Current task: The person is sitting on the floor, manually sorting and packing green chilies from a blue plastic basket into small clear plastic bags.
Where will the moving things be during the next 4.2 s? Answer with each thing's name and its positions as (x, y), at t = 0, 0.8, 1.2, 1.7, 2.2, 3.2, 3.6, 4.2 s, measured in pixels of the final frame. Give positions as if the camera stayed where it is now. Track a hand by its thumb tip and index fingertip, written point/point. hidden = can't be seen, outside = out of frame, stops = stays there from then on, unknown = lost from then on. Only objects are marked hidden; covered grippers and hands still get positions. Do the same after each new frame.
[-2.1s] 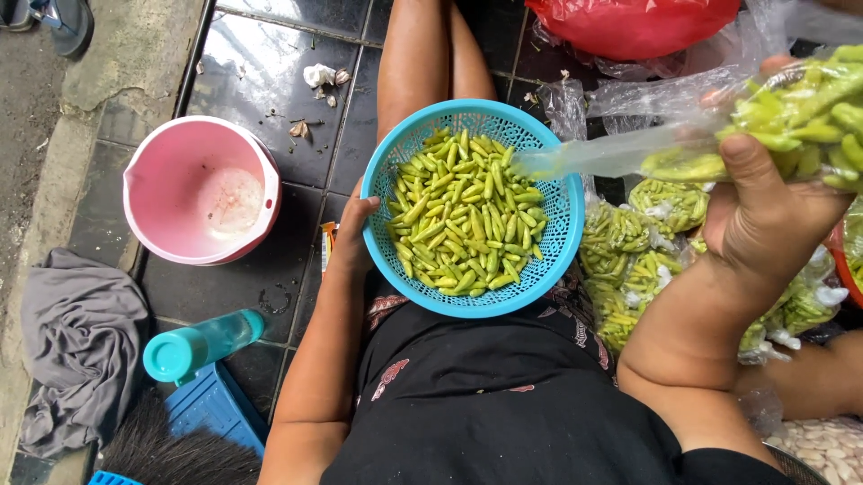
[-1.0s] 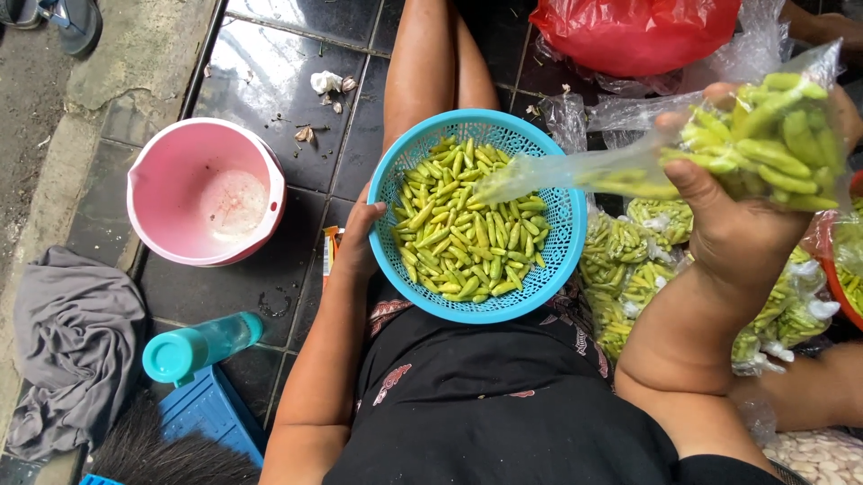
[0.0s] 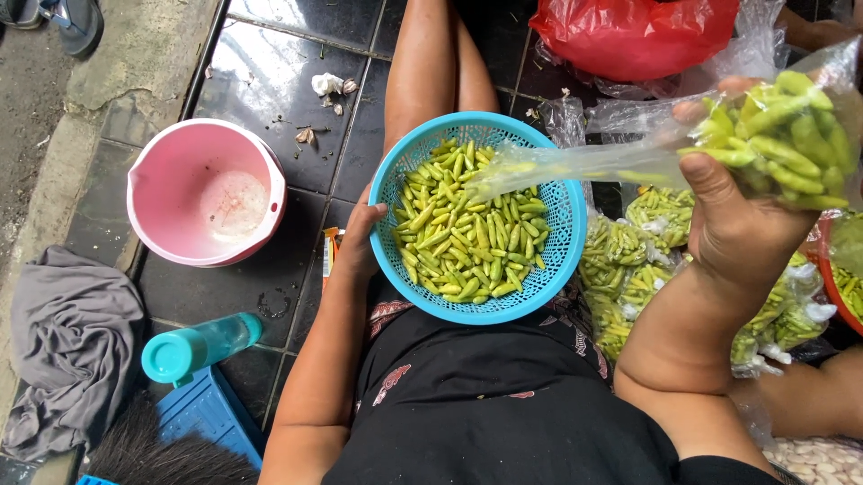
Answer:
long clear plastic chili bag: (721, 148) (704, 160) (698, 159) (708, 176) (706, 195) (712, 180) (666, 141) (654, 137)
right hand: (685, 157)/(772, 97) (697, 171)/(798, 95) (680, 162)/(793, 94) (708, 174)/(800, 112) (715, 195)/(799, 135) (762, 173)/(808, 113) (736, 106)/(751, 66) (726, 105)/(740, 60)

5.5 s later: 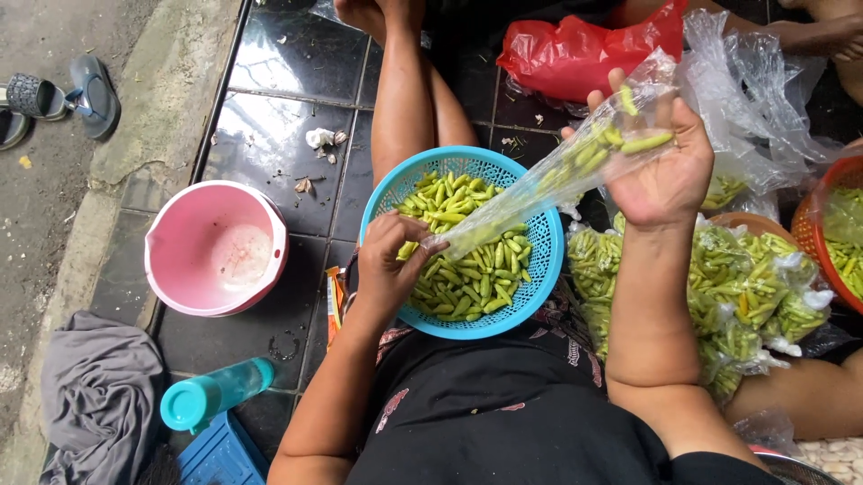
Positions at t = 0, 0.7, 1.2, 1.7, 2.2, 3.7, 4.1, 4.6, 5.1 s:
long clear plastic chili bag: (573, 162) (569, 163) (545, 178) (542, 168) (540, 143) (545, 123) (574, 112) (558, 140) (506, 160)
left hand: (441, 246)/(426, 244) (430, 256)/(425, 248) (431, 258)/(425, 251) (429, 259)/(424, 249) (422, 247)/(415, 238) (407, 241)/(402, 219) (403, 237)/(401, 220) (402, 235)/(396, 218) (471, 304)/(442, 248)
right hand: (677, 105)/(672, 118) (648, 98)/(614, 67) (617, 106)/(618, 88) (640, 91)/(636, 84) (654, 59)/(648, 50) (648, 33)/(640, 11) (702, 32)/outside (640, 70)/(648, 59) (509, 104)/(516, 85)

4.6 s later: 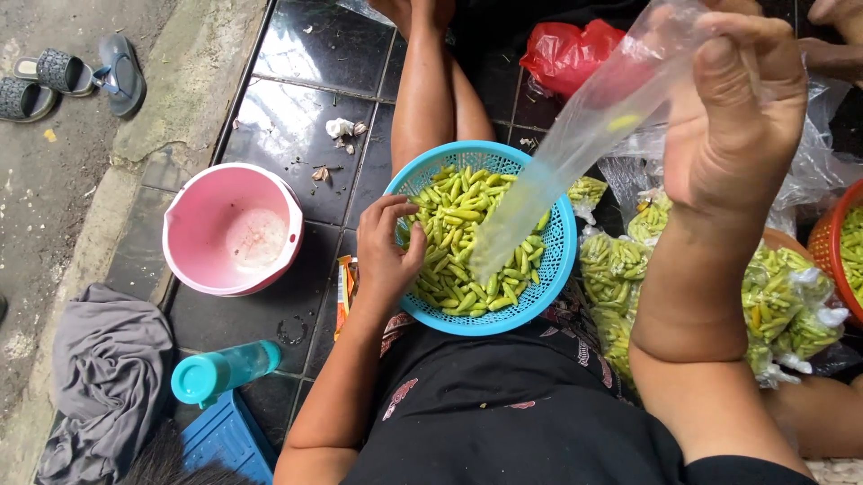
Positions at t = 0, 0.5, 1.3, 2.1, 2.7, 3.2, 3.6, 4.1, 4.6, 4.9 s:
long clear plastic chili bag: (587, 135) (531, 154) (531, 177) (617, 156) (643, 144) stops
long clear plastic chili bag: hidden hidden hidden hidden (643, 277) (683, 223) (587, 227) (579, 225) (593, 233) (636, 217)
left hand: (417, 227)/(412, 210) (483, 300)/(457, 242) (452, 247)/(431, 252) (368, 227)/(370, 218) (356, 233)/(357, 225) (360, 235)/(361, 223) (553, 299)/(535, 252) (518, 288)/(505, 316) (505, 329)/(475, 349) (490, 352)/(457, 370)
right hand: (676, 67)/(685, 56) (540, 97)/(549, 78) (586, 115)/(597, 97) (712, 178)/(714, 171) (614, 277)/(610, 234) (698, 230)/(683, 203) (598, 256)/(587, 189) (621, 211)/(594, 177) (646, 208)/(611, 175) (694, 185)/(658, 159)

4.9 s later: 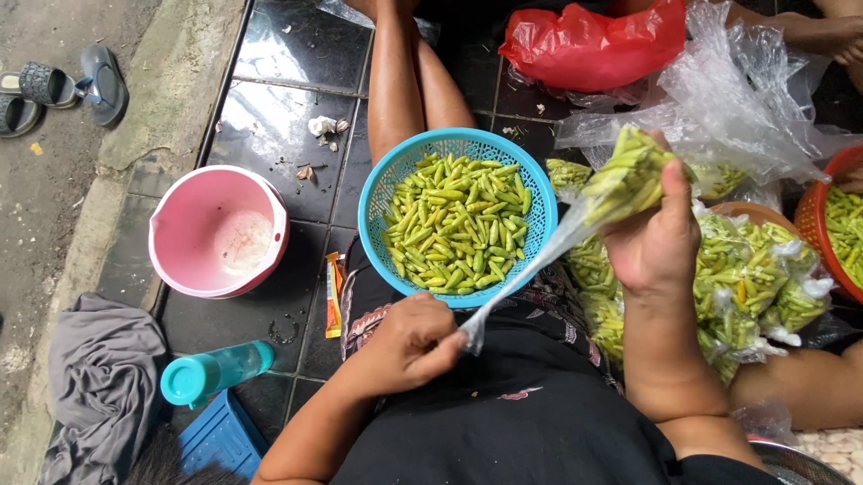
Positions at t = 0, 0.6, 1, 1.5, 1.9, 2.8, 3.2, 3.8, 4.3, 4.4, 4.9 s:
blue plastic basket of green chilies: (457, 218) (457, 218) (457, 218) (457, 218) (457, 218) (457, 218) (457, 218) (453, 238) (445, 243) (452, 240) (449, 237)
long clear plastic chili bag: (600, 202) (495, 228) (499, 217) (511, 207) (519, 213) (525, 204) (521, 186) (629, 135) (623, 127) (618, 126) (609, 114)
left hand: (461, 342)/(430, 361) (476, 256)/(468, 219) (389, 217)/(380, 184) (336, 229)/(338, 208) (375, 227)/(366, 230) (399, 280)/(373, 235) (390, 272)/(361, 233) (373, 278)/(364, 225) (362, 278)/(358, 225) (366, 272)/(361, 222) (366, 270)/(362, 220)
right hand: (658, 168)/(626, 144) (542, 234)/(543, 183) (558, 230)/(548, 183) (591, 206)/(576, 173) (587, 208)/(579, 176) (601, 168)/(568, 144) (566, 162)/(559, 127) (657, 122)/(658, 74) (654, 117)/(659, 77) (653, 115)/(669, 73) (621, 106)/(671, 48)

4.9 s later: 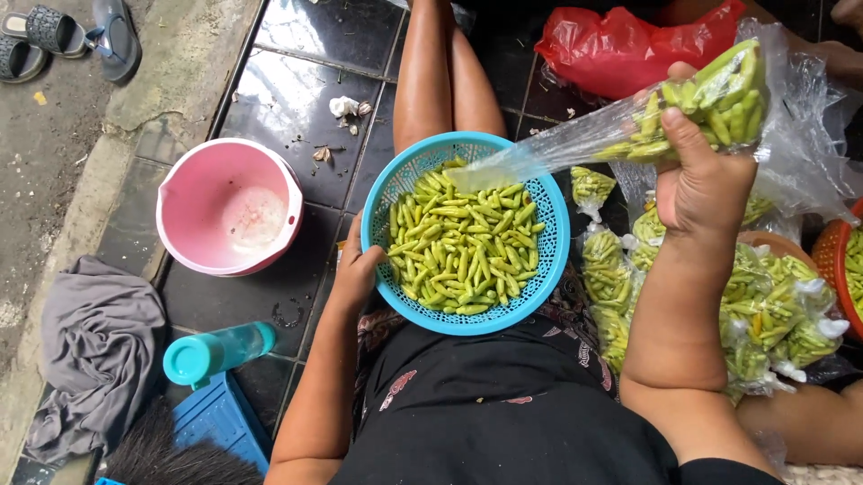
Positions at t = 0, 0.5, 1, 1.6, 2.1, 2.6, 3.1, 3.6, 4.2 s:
long clear plastic chili bag: (654, 124) (640, 130) (634, 123) (636, 109) (632, 100) (631, 98) (621, 102) (628, 109) (619, 125)
left hand: (378, 260)/(377, 208) (378, 260)/(378, 207) (380, 261)/(378, 208) (380, 260)/(379, 209) (381, 260)/(381, 209) (380, 260)/(383, 208) (380, 260)/(382, 210) (381, 261)/(381, 209) (385, 245)/(361, 194)
right hand: (669, 117)/(731, 61) (666, 123)/(706, 73) (661, 115)/(693, 73) (643, 107)/(676, 61) (633, 96)/(682, 39) (629, 94)/(695, 26) (608, 105)/(664, 36) (622, 96)/(689, 33) (609, 106)/(654, 65)

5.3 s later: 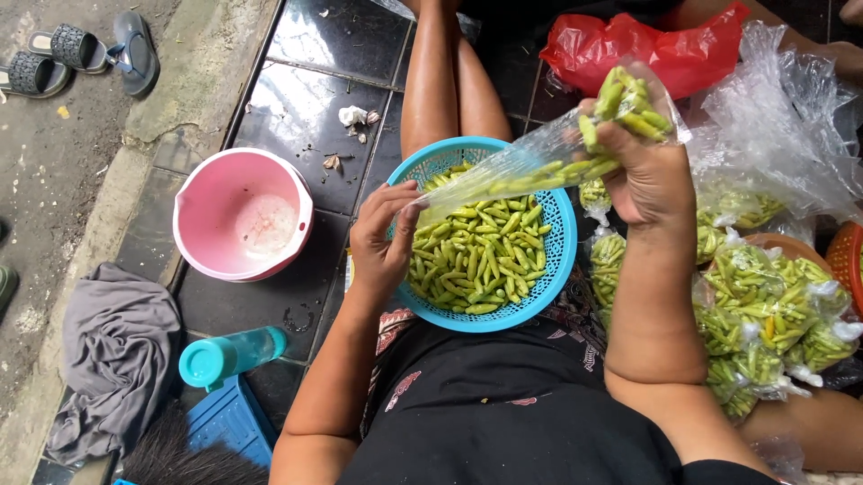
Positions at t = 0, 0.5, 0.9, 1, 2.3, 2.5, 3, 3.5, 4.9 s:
long clear plastic chili bag: (573, 145) (563, 145) (561, 145) (568, 141) (575, 137) (577, 137) (571, 141) (562, 161) (643, 157)
left hand: (419, 208)/(425, 205) (418, 210)/(424, 202) (407, 203)/(411, 191) (408, 207)/(403, 186) (384, 252)/(389, 205) stops
right hand: (610, 128)/(629, 67) (608, 120)/(607, 74) (587, 147)/(622, 59) (585, 143)/(639, 53) (578, 133)/(612, 59) (585, 129)/(616, 60) (582, 127)/(603, 66) (570, 134)/(575, 97) (658, 137)/(702, 120)

